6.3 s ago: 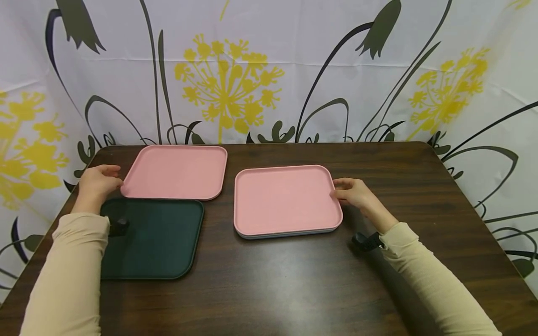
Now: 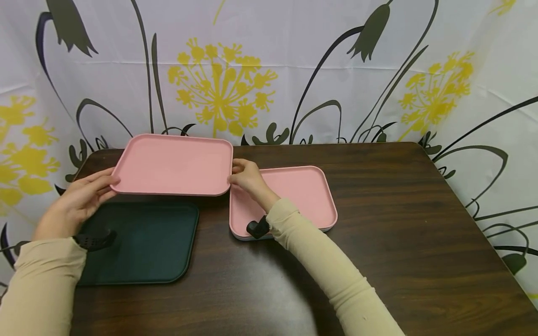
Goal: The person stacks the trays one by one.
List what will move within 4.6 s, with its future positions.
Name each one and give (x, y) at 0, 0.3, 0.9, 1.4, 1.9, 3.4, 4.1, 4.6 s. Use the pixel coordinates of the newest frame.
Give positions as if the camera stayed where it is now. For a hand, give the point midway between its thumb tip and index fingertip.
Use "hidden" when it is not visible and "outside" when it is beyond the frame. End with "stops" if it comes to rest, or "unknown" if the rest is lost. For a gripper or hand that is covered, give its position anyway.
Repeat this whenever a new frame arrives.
pink tray: (174, 165) (181, 163) (206, 161) (224, 160) (239, 167) (280, 186) (282, 191) (283, 193)
left hand: (111, 175) (121, 173) (146, 168) (167, 167) (179, 168) (220, 184) stops
right hand: (221, 170) (227, 168) (250, 163) (265, 159) (279, 163) (315, 181) stops

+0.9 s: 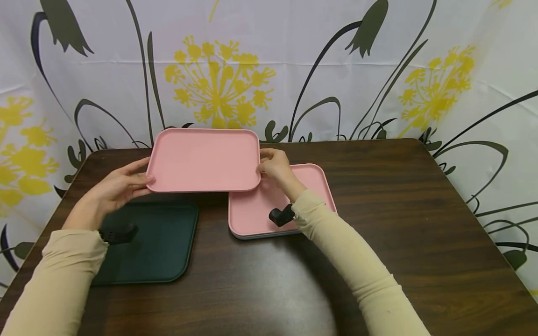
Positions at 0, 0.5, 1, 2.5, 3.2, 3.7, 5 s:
pink tray: (204, 161) (222, 159) (238, 165) (279, 185) (281, 189) (282, 191) (283, 197)
left hand: (144, 168) (166, 166) (178, 168) (219, 184) (221, 183) (222, 185) (222, 191)
right hand: (248, 161) (264, 158) (278, 161) (315, 179) stops

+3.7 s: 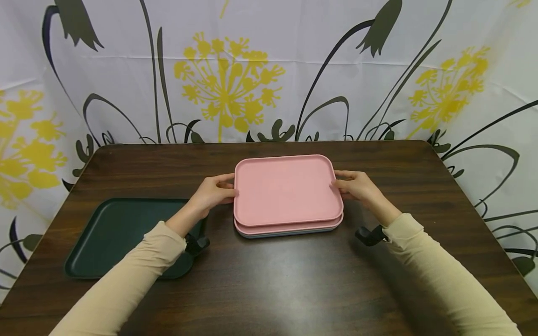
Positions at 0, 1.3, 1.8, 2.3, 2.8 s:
left hand: (228, 183) (229, 189) (224, 184) (198, 175) (160, 168)

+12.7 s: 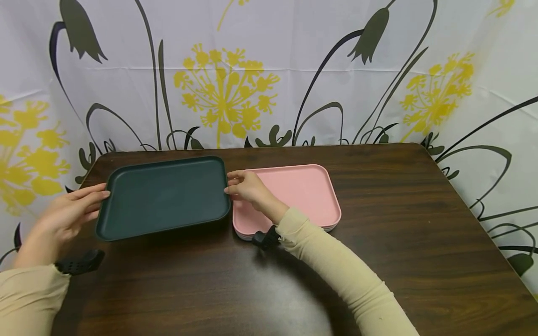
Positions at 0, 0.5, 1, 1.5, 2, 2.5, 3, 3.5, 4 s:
dark green tray: (166, 198) (187, 191) (211, 185) (233, 183) (259, 182) (279, 185) (284, 191) (285, 194) (285, 195)
right hand: (216, 184) (234, 178) (253, 172) (273, 170) (296, 171) (314, 175) (319, 181) stops

